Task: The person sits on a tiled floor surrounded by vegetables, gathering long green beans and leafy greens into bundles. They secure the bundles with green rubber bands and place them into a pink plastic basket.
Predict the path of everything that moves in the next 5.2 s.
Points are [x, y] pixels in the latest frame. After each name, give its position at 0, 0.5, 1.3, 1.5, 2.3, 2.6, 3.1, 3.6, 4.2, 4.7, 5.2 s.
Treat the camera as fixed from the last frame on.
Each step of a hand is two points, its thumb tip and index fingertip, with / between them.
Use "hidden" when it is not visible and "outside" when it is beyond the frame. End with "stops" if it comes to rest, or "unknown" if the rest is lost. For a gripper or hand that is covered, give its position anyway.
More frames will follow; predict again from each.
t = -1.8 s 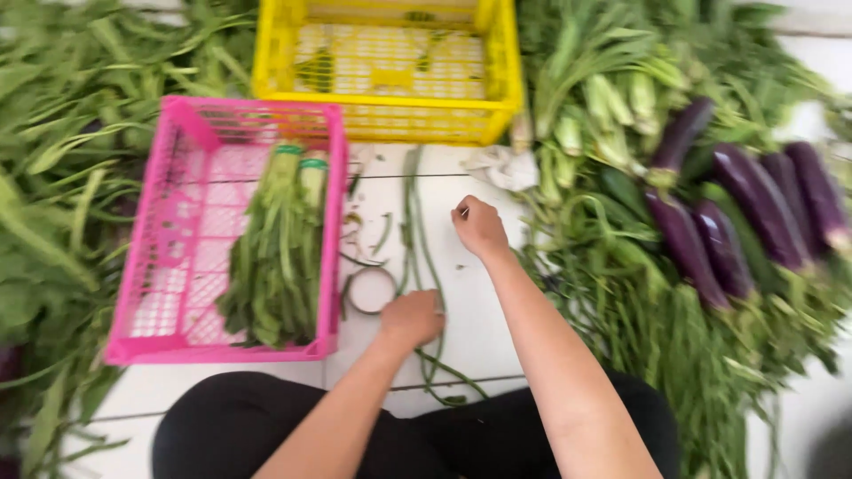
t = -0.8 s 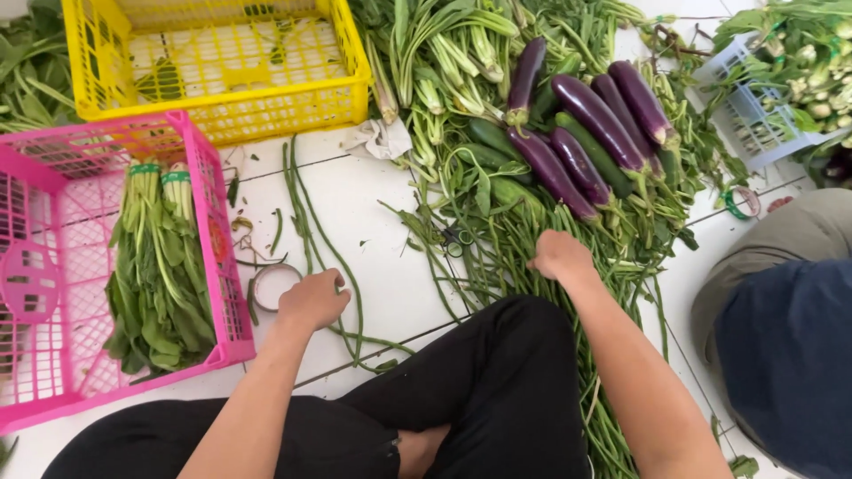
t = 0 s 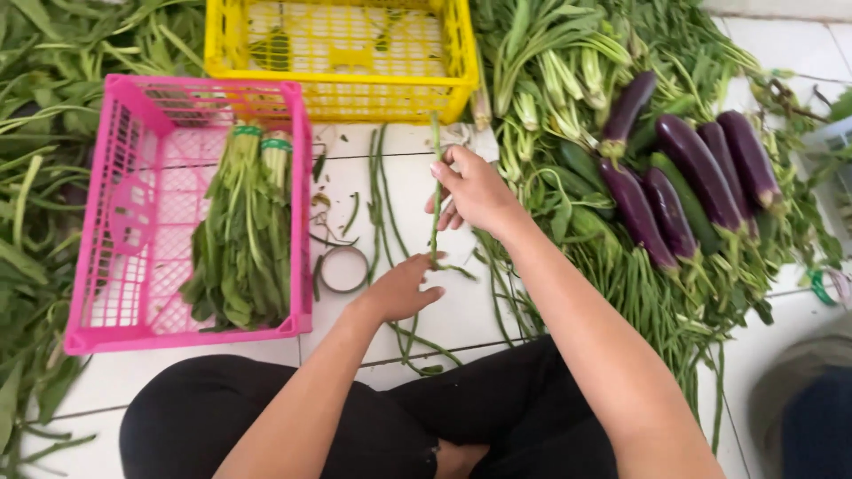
curved long green bean: [435, 213] [430, 220] [395, 233] [392, 234] [399, 229] stops
thin long green bean: hidden hidden hidden hidden hidden hidden hidden [611, 304] [430, 240] [451, 248] [425, 263]
left hand: [438, 291]/[441, 261] [428, 290]/[420, 291] [410, 294]/[406, 294] [410, 292]/[407, 283] [415, 289]/[420, 260] [417, 290]/[416, 267] [410, 287]/[412, 271] [415, 290]/[417, 273] [448, 290]/[454, 288] [452, 314]/[457, 337] [440, 316]/[423, 342]
right hand: [437, 165]/[436, 174] [419, 162]/[423, 151] [384, 177]/[391, 169] [374, 180]/[381, 165] [435, 190]/[430, 175] [515, 210]/[513, 201] [605, 289]/[605, 299] [569, 245]/[579, 240] [434, 162]/[425, 164] [432, 149]/[436, 140] [399, 174]/[399, 159]

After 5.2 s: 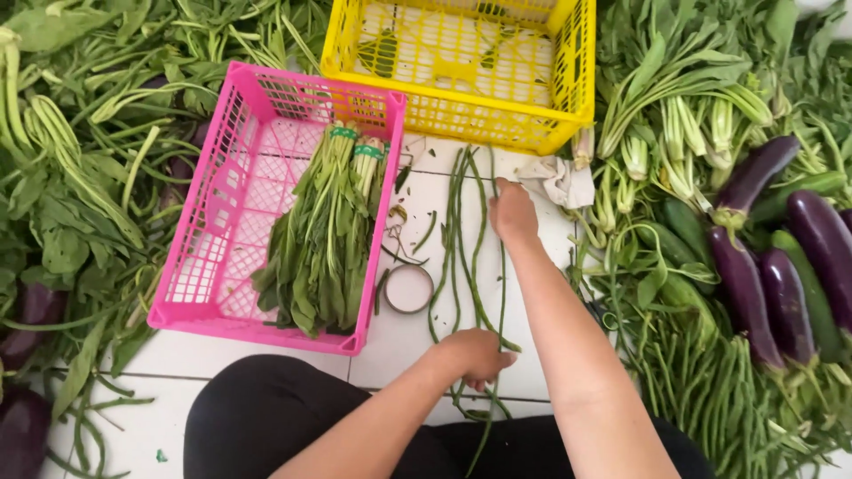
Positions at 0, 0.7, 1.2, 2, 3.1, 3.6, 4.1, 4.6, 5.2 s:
long green bean: hidden hidden hidden hidden hidden hidden [667, 363] [528, 272] [539, 313]
crumpled white cloth: [559, 181] [559, 181] [559, 181] [580, 174] stops
left hand: [508, 360]/[484, 383] [504, 347]/[491, 358] [488, 339]/[491, 322] [488, 330]/[493, 317] [498, 330]/[503, 318] [494, 332]/[498, 321] [504, 337]/[509, 326] [556, 398]/[576, 357] [536, 423]/[525, 444]
right hand: [495, 200]/[498, 183] [467, 195]/[476, 183] [466, 197]/[472, 184] [566, 191]/[564, 182] [648, 299]/[666, 312] [692, 386]/[697, 398] [639, 325]/[649, 330] [539, 215]/[540, 212] [530, 195]/[524, 184]

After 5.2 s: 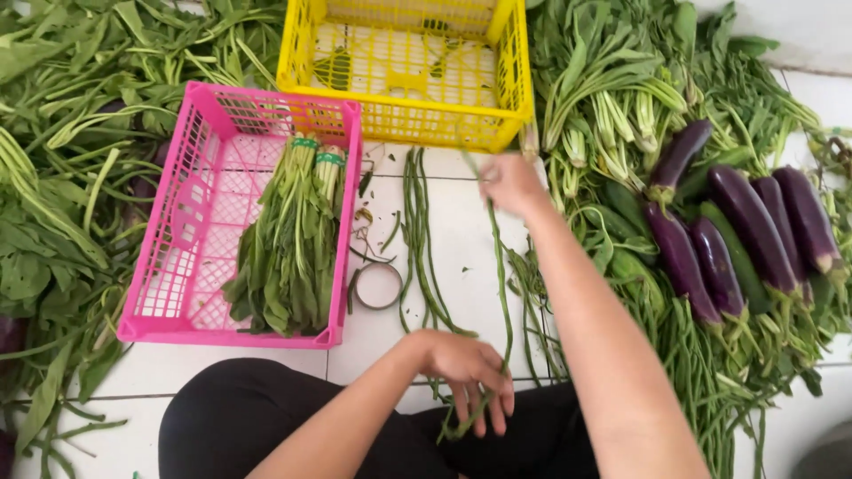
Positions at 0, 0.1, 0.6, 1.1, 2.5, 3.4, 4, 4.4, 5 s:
long green bean: [503, 293] [497, 295] [456, 271] [441, 268] hidden hidden hidden hidden hidden
long green bean: hidden hidden hidden hidden hidden [595, 325] [471, 243] [457, 258] [452, 258]
left hand: [509, 392]/[502, 415] [503, 394]/[488, 420] [473, 368]/[466, 362] [473, 357]/[445, 363] [477, 331]/[457, 337] [495, 332]/[490, 324] [496, 325]/[496, 334] [483, 351]/[474, 368] [461, 350]/[492, 328]
right hand: [485, 188]/[478, 179] [480, 203]/[475, 194] [439, 198]/[441, 188] [430, 197]/[431, 191] [588, 282]/[584, 284] [574, 273]/[581, 275] [465, 172]/[469, 152] [455, 186]/[457, 174] [436, 183]/[436, 182]

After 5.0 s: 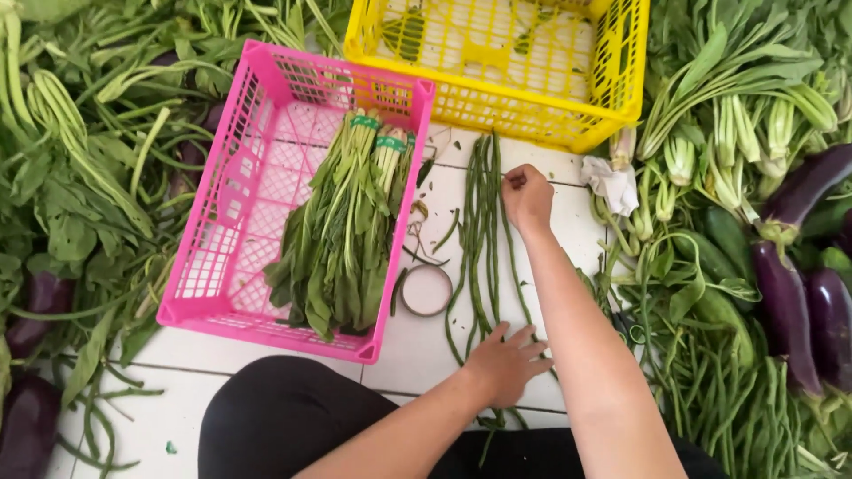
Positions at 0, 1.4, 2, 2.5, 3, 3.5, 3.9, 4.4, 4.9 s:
long green bean: hidden hidden hidden [691, 406] [560, 337] [565, 315] [529, 306] [489, 288] [491, 290]
left hand: [510, 378]/[547, 359] [515, 356]/[521, 348] [514, 345]/[517, 342] [517, 356]/[519, 349] [563, 357]/[557, 317] [570, 414]/[569, 420] [520, 383]/[502, 396] [474, 366]/[471, 362] [488, 376]/[482, 387]
right hand: [507, 183]/[508, 182] [530, 203]/[536, 187] [668, 363]/[670, 357] [663, 344]/[670, 338] [530, 293]/[536, 291] [570, 180]/[567, 186] [529, 220]/[533, 215] [499, 206]/[507, 188] [490, 203]/[508, 190]

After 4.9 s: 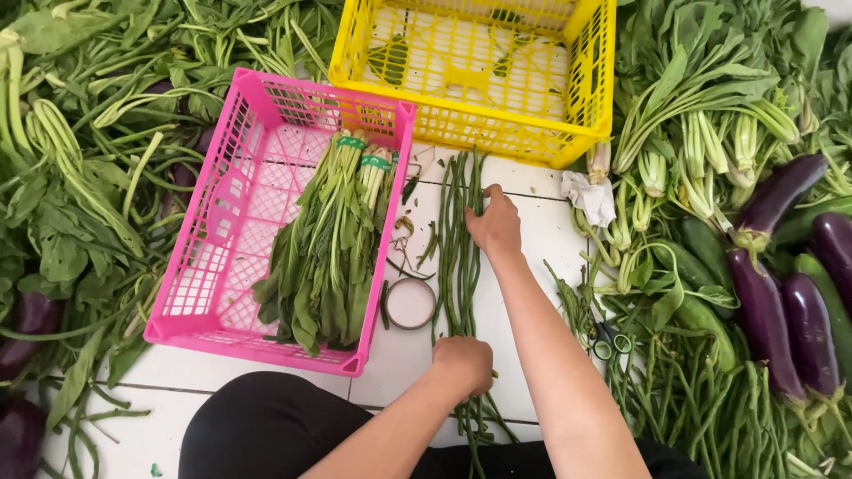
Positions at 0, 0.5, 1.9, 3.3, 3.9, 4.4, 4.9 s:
long green bean with hooked tip: hidden hidden hidden [526, 229] [511, 304] [487, 298] [490, 296]
left hand: [474, 378]/[469, 388] [486, 371]/[473, 386] [493, 342]/[479, 357] [531, 348]/[532, 355] [519, 363]/[505, 368] [501, 353]/[481, 367] [501, 352]/[485, 370]
right hand: [470, 209]/[487, 196] [470, 210]/[487, 191] [699, 370]/[702, 387] [535, 129]/[545, 113] [511, 202]/[515, 193] [475, 194]/[493, 187] [467, 196]/[496, 186]

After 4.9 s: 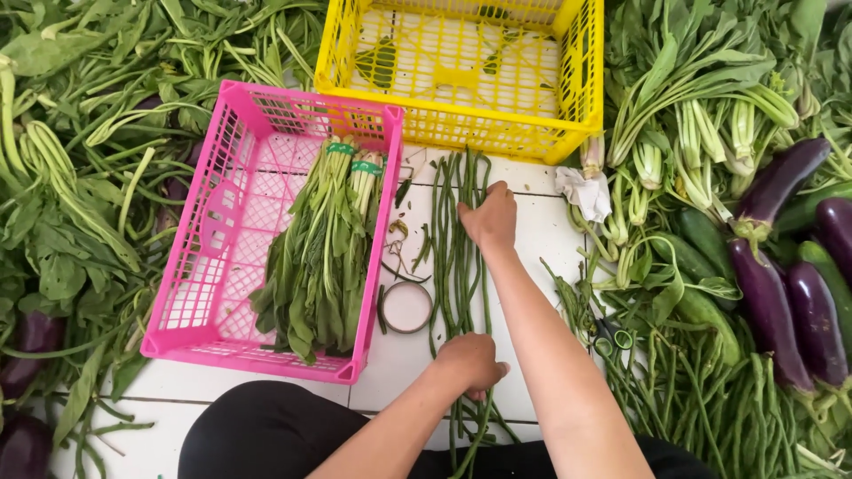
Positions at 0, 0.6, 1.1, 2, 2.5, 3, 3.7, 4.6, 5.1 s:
long green bean: hidden [577, 322] [586, 339] [599, 355] [552, 292] [512, 329] [470, 292] hidden hidden
left hand: [499, 367]/[483, 386] [503, 366]/[483, 382] [500, 360]/[478, 377] [493, 355]/[478, 373] [542, 390]/[543, 394] [525, 406]/[511, 435] [478, 351]/[471, 333] [458, 326]/[453, 297] [461, 327]/[454, 297]
right hand: [460, 206]/[490, 194] [465, 205]/[492, 195] [560, 283]/[564, 277] [593, 346]/[594, 345] [560, 259]/[557, 246] [513, 258]/[513, 248] [461, 222]/[479, 200] [415, 232]/[447, 193] [423, 225]/[453, 188]

